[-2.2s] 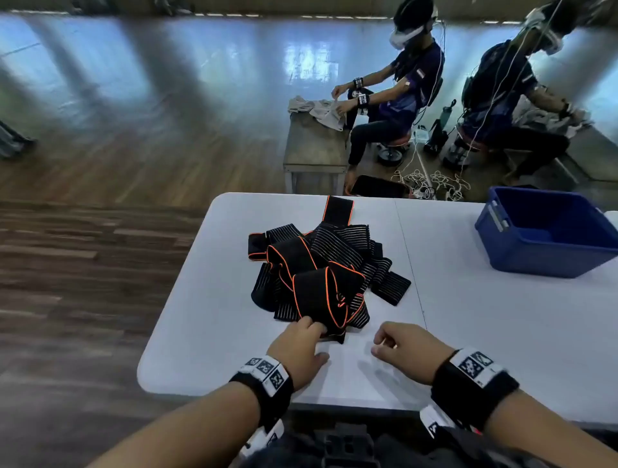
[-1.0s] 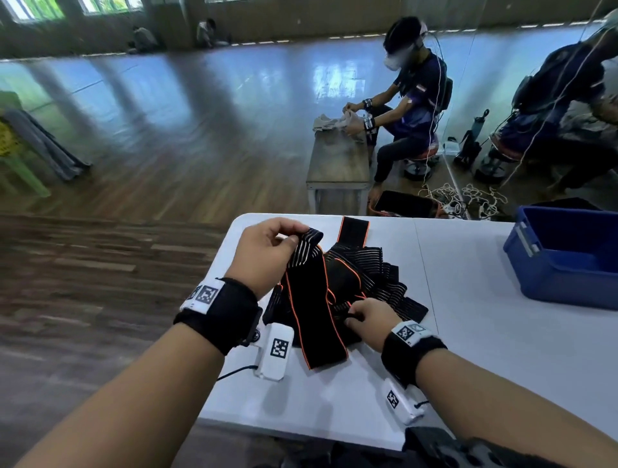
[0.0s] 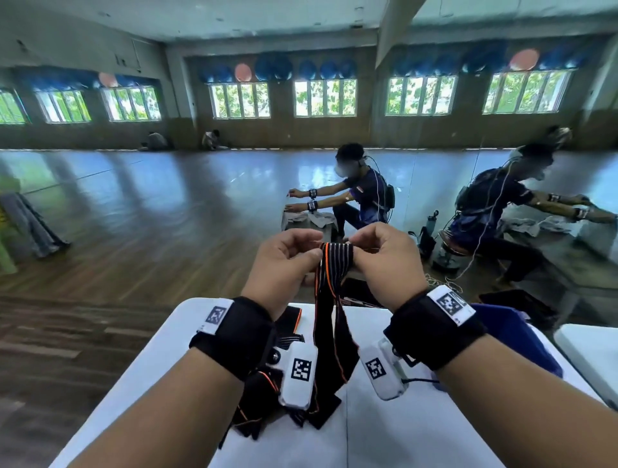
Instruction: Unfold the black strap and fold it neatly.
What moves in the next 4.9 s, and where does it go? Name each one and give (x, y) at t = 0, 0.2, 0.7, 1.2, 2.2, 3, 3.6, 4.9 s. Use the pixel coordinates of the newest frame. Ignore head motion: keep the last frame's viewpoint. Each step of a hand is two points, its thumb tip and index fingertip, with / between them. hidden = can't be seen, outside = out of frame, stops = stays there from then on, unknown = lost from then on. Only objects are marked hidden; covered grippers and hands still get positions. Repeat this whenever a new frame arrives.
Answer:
black strap with orange edges: (333, 318) (361, 320) (362, 307) (367, 323) (374, 346) (375, 429) (372, 418) (367, 421)
left hand: (316, 255)/(322, 242) (336, 262)/(351, 252) (363, 253)/(372, 244) (349, 260)/(354, 251) (367, 306)/(365, 280) (354, 369)/(357, 351) (359, 463)/(364, 457) outside
right hand: (348, 252)/(351, 246) (374, 256)/(366, 253) (376, 277)/(386, 271) (393, 285)/(383, 274) (379, 371)/(378, 348) outside/(396, 462) outside outside

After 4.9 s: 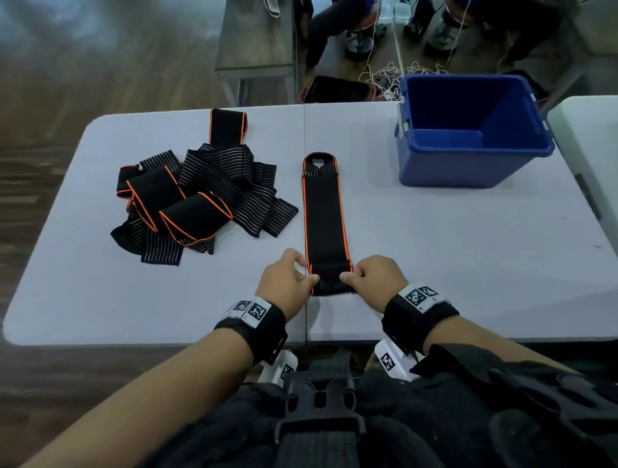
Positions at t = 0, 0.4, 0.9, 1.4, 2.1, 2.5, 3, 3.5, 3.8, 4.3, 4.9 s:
black strap with orange edges: (325, 224) (325, 226) (326, 225) (330, 217) (337, 224) (338, 216) (338, 228) (338, 233) (338, 226) (342, 237) (367, 231)
left hand: (315, 272)/(305, 266) (314, 282)/(313, 265) (320, 287)/(316, 276) (313, 269)/(315, 264) (315, 258)/(316, 247) (315, 255)/(318, 253) (311, 253)/(308, 265) (314, 261)/(319, 239) (320, 255)/(319, 236) (320, 231)/(317, 226) (352, 228)/(349, 219)
right hand: (343, 271)/(365, 287) (340, 277)/(345, 264) (337, 275)/(337, 264) (340, 268)/(340, 265) (336, 278)/(345, 251) (346, 257)/(349, 263) (348, 247)/(368, 265) (342, 272)/(350, 242) (350, 255)/(352, 244) (351, 235)/(361, 226) (383, 235)/(393, 221)

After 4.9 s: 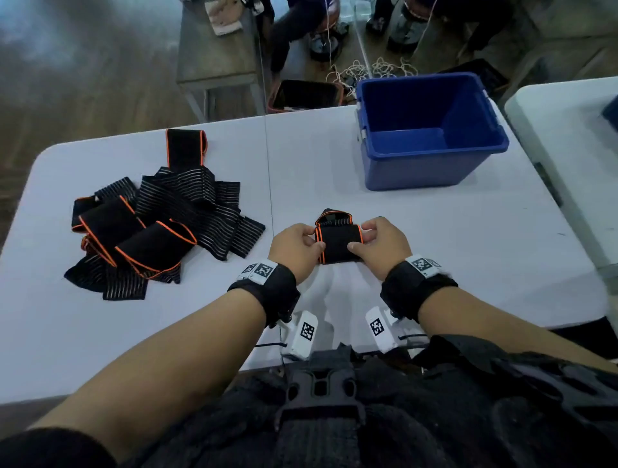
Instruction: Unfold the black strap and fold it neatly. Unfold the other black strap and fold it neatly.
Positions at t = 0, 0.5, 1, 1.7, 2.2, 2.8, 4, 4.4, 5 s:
black strap with orange edges: (339, 239) (455, 221) (466, 217) stops
black strap with white stripes: (189, 209) (189, 209) (189, 209) (189, 209) (171, 210) (155, 199) (196, 134) (195, 115) (219, 131)
left hand: (320, 241)/(316, 232) (455, 234)/(451, 220) (408, 223)/(404, 215) (213, 240)/(193, 229) (172, 228)/(165, 225) (119, 200)/(126, 192) outside outside (143, 21)/outside
right hand: (352, 245)/(360, 230) (488, 240)/(486, 224) (493, 199)/(493, 188) (305, 252)/(303, 249) (265, 242)/(266, 241) (247, 238)/(243, 231) outside outside (173, 50)/(160, 5)

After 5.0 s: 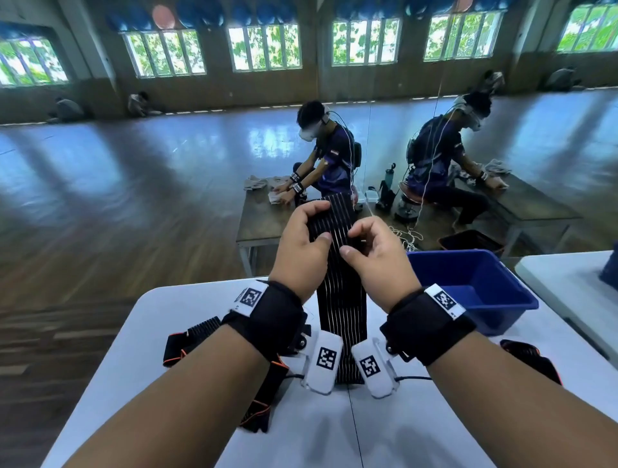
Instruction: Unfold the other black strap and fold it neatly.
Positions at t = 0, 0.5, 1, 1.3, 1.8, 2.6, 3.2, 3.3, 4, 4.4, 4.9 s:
black strap with white stripes: (340, 290) (349, 363) (353, 385) (347, 389) (351, 391) (352, 391) (352, 395) (355, 400) (353, 393) (353, 394) (352, 384)
left hand: (325, 237)/(330, 205) (327, 285)/(328, 264) (329, 309)/(334, 294) (327, 308)/(330, 297) (333, 358)/(331, 352) (349, 446)/(344, 436) outside outside outside/(349, 462) outside (350, 460)/(339, 443)
right hand: (341, 250)/(347, 234) (367, 466)/(355, 419) (367, 445)/(368, 419) (368, 458)/(376, 432) (375, 418)/(382, 411) (379, 437)/(376, 420) outside outside outside/(382, 451) outside/(383, 465) (381, 455)/outside

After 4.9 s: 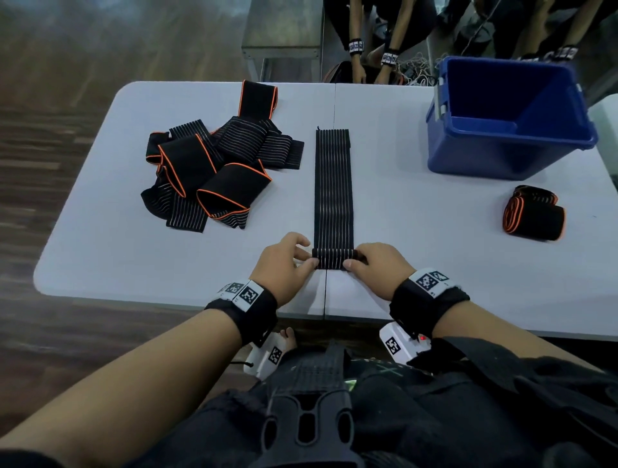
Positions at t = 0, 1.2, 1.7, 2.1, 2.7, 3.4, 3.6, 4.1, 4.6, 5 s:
black strap with white stripes: (334, 201) (335, 205) (336, 210) (337, 207) (336, 219) (335, 213) (336, 217) (340, 224) (342, 221) (339, 230)
left hand: (315, 258)/(309, 245) (317, 242)/(309, 261) (321, 244)/(317, 234) (320, 253)/(318, 231) (320, 242)/(309, 241) (321, 239)/(319, 231) (323, 231)/(318, 243) (323, 230)/(321, 221) (328, 224)/(318, 237) (327, 220)/(315, 222)
right hand: (346, 259)/(360, 271) (350, 243)/(361, 264) (348, 247)/(357, 239) (349, 257)/(350, 248) (349, 239)/(363, 248) (348, 233)/(353, 247) (352, 221)/(360, 251) (353, 229)/(362, 225) (356, 221)/(360, 236) (353, 218)/(361, 228)

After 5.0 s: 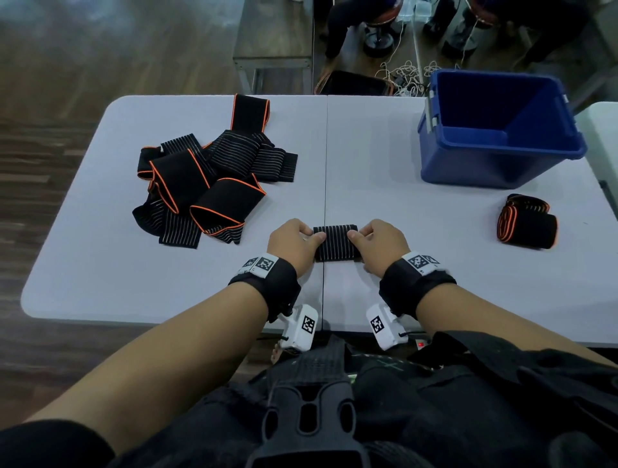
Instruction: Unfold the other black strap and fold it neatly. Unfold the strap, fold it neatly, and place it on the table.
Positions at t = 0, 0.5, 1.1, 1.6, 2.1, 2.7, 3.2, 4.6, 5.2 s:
black strap with white stripes: (336, 242) (402, 224) (466, 221) stops
black strap with orange edges: (227, 206) (227, 206) (227, 206) (227, 206) (231, 204) (250, 211) (243, 215) (246, 174) (273, 159)
black strap with orange edges: (179, 178) (179, 178) (179, 178) (179, 178) (179, 178) (179, 178) (188, 179) (197, 170) (204, 148)
left hand: (324, 232)/(312, 235) (391, 228)/(385, 217) (454, 237)/(441, 215) (319, 232)/(311, 221) (232, 242)/(230, 228) (236, 221)/(232, 204) (150, 162)/(146, 162) (163, 140)/(170, 130) (175, 106)/(191, 100)
right hand: (350, 230)/(359, 239) (422, 237)/(425, 229) (497, 240)/(502, 228) (386, 234)/(385, 225) (302, 230)/(302, 225) (249, 225)/(255, 227) (249, 206)/(257, 214) (251, 145)/(252, 153) (279, 104)/(278, 111)

